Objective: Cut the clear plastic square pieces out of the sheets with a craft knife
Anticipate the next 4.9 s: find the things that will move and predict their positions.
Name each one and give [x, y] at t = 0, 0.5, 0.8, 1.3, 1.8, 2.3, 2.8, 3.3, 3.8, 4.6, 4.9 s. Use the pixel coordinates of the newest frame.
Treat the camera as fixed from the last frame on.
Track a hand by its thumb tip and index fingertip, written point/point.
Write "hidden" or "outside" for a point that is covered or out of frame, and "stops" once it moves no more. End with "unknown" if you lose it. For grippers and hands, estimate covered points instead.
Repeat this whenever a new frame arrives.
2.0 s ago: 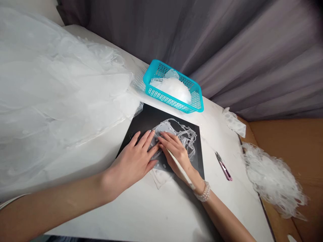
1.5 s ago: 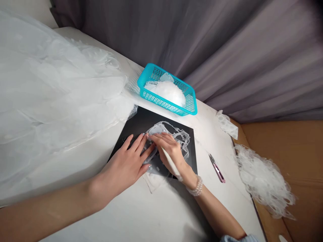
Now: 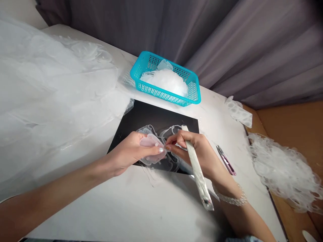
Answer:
white-handled craft knife: [196, 165] [180, 147] [198, 163] [187, 168] [224, 178] [226, 177] [227, 177] [217, 168] [227, 166] [218, 160] [220, 166]
clear plastic square piece: [152, 149] [153, 150] [151, 146] [152, 148] [152, 150] [152, 150] [157, 147] [151, 138] [159, 137] [160, 136] [163, 133]
left hand: [165, 148]/[164, 151] [166, 149]/[162, 159] [164, 143]/[163, 150] [160, 147]/[162, 153] [165, 148]/[168, 144] [162, 144]/[167, 143] [158, 136]/[162, 133] [154, 142]/[161, 123] [151, 134]/[162, 130] [147, 133]/[158, 133] [145, 124]/[157, 128]
right hand: [168, 145]/[185, 149] [171, 136]/[182, 142] [167, 142]/[184, 146] [169, 151]/[182, 155] [182, 139]/[205, 154] [174, 148]/[208, 166] [176, 144]/[208, 163] [177, 140]/[202, 155] [174, 135]/[202, 147] [172, 137]/[197, 145] [174, 136]/[201, 150]

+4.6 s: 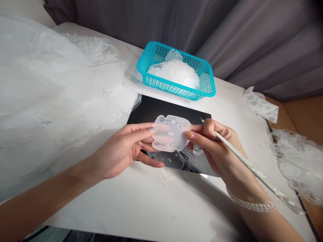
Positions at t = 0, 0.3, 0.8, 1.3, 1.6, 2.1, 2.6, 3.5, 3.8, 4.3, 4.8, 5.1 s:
white-handled craft knife: [245, 161] [249, 169] [243, 162] [258, 69] [226, 120] [224, 128] [226, 149] [260, 156] [212, 136] [203, 119] [227, 137] [196, 135]
clear plastic square piece: [171, 133] [175, 130] [172, 134] [197, 51] hidden hidden hidden hidden hidden hidden hidden hidden
clear plastic square piece: hidden hidden hidden [152, 139] [152, 139] [155, 137] [159, 137] [165, 129] [163, 129] [164, 129] [163, 126] [162, 124]
clear plastic square piece: [171, 160] [171, 160] [171, 160] [171, 160] [171, 160] [171, 162] [172, 160] [185, 153] [182, 152] [183, 144] [154, 146] hidden
stringy clear plastic sheet frame: [186, 154] [186, 154] [186, 154] [186, 154] [186, 154] [185, 139] [188, 137] [189, 130] [184, 125] [181, 128] [180, 142] [192, 133]
left hand: [158, 130]/[169, 130] [154, 120]/[168, 124] [156, 129]/[156, 110] [144, 114]/[148, 104] [143, 121]/[150, 112] [151, 123]/[156, 122] [159, 118]/[158, 121] [158, 154]/[160, 137] [155, 154]/[159, 138] [189, 162]/[187, 151] [145, 163]/[158, 153] [162, 158]/[160, 139]
right hand: [186, 134]/[215, 143] [189, 133]/[221, 149] [192, 131]/[213, 143] [220, 53]/[233, 67] [208, 104]/[224, 112] [226, 123]/[225, 125] [222, 136]/[221, 138] [224, 139]/[205, 135] [184, 130]/[176, 124] [184, 112]/[176, 109] [199, 127]/[190, 122] [172, 132]/[164, 130]

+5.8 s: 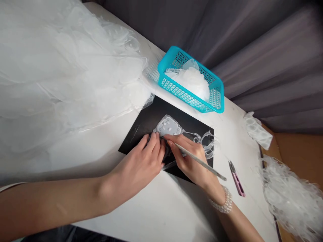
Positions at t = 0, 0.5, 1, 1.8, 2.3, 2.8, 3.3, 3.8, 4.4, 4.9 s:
white-handled craft knife: [193, 157] [197, 168] [180, 171] [296, 154] [239, 175] [203, 164] [246, 196] [259, 201] [265, 196] [258, 194]
clear plastic square piece: [169, 128] [169, 128] [169, 128] [212, 133] [164, 154] [165, 149] [164, 150] [168, 156] [181, 139] [172, 142]
stringy clear plastic sheet frame: [194, 143] [194, 143] [194, 143] [190, 150] [189, 155] stops
left hand: [158, 161]/[162, 142] [163, 161]/[162, 142] [160, 162]/[159, 142] [182, 142]/[183, 148] [179, 158]/[182, 141] [179, 150]/[178, 129] [176, 142]/[183, 120] [182, 141]/[188, 113] [169, 124]/[170, 118] [173, 138]/[168, 105]
right hand: [172, 145]/[165, 140] [173, 149]/[166, 142] [165, 151]/[157, 142] [261, 136]/[253, 128] [203, 145]/[212, 158] [191, 136]/[202, 151] [197, 144]/[222, 164] [197, 152]/[228, 175] [206, 150]/[237, 180] [202, 157]/[237, 184]

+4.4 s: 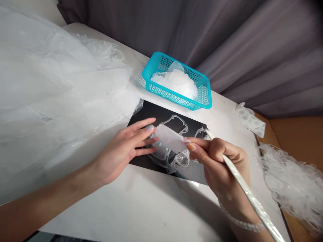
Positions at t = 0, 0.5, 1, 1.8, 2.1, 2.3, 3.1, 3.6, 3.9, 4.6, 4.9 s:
white-handled craft knife: [241, 182] [234, 181] [240, 172] [233, 167] [235, 169] [245, 135] [205, 162] [173, 162] [165, 164] [172, 190] [175, 182]
clear plastic square piece: [171, 138] [162, 143] [165, 146] [166, 148] [173, 133] [203, 100] hidden hidden hidden hidden hidden
clear plastic square piece: hidden hidden hidden hidden [155, 150] [155, 150] [157, 146] [145, 137] stops
stringy clear plastic sheet frame: [178, 151] [178, 151] [178, 151] [178, 151] [178, 151] [178, 151] [175, 145] [175, 141] stops
left hand: [154, 127]/[157, 120] [156, 140]/[153, 109] [157, 142]/[154, 106] [149, 138]/[155, 110] [143, 127]/[146, 109] [143, 125]/[148, 114] [148, 131]/[156, 128] [137, 166]/[144, 150] [135, 165]/[143, 151] [137, 163]/[143, 149] [137, 163]/[145, 147]
right hand: [189, 146]/[220, 170] [185, 153]/[218, 175] [191, 144]/[218, 158] [182, 143]/[208, 155] [188, 138]/[213, 154] [220, 103]/[232, 122] [181, 146]/[170, 138] [152, 151]/[145, 150] [149, 151]/[142, 150] [154, 163]/[143, 160] [156, 162]/[146, 158]

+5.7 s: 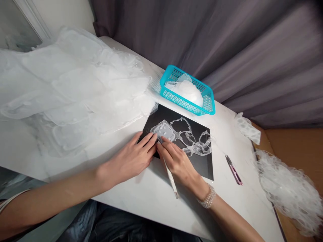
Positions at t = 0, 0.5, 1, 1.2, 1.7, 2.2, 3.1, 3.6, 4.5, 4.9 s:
white-handled craft knife: [169, 171] [165, 168] [286, 164] [301, 176] [255, 136] [261, 137] [271, 141] [265, 140] [263, 141] [254, 137]
clear plastic square piece: [163, 132] [163, 132] [247, 136] [249, 148] [212, 129] [214, 131] [207, 134] [205, 134] [200, 130] [203, 133]
stringy clear plastic sheet frame: [185, 138] [185, 138] [180, 147] stops
left hand: [150, 156]/[154, 146] [148, 156]/[154, 144] [150, 157]/[159, 144] [162, 146]/[159, 146] [201, 132]/[206, 131] [200, 129]/[207, 127] [192, 124]/[200, 122] [195, 126]/[195, 111] [186, 120]/[190, 109] [182, 124]/[177, 114]
right hand: [162, 153]/[153, 147] [158, 150]/[152, 140] [265, 145]/[258, 146] [278, 156]/[276, 152] [245, 125]/[241, 120] [248, 129]/[241, 123] [259, 133]/[246, 140] [255, 133]/[247, 139] [254, 135]/[251, 146] [238, 132]/[226, 140]

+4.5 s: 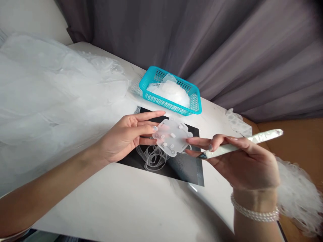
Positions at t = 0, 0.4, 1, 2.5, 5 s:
white-handled craft knife: [240, 144] [232, 139] [227, 114] [241, 143] [230, 125]
stringy clear plastic sheet frame: [154, 155] [154, 155] [166, 151] hidden hidden
left hand: [159, 125]/[165, 112] [159, 128]/[157, 117] [154, 150]/[166, 138] unknown
right hand: [231, 137]/[226, 152] [217, 134]/[203, 144] [215, 108]/[203, 103] [240, 142]/[243, 133] [226, 128]/[214, 122]

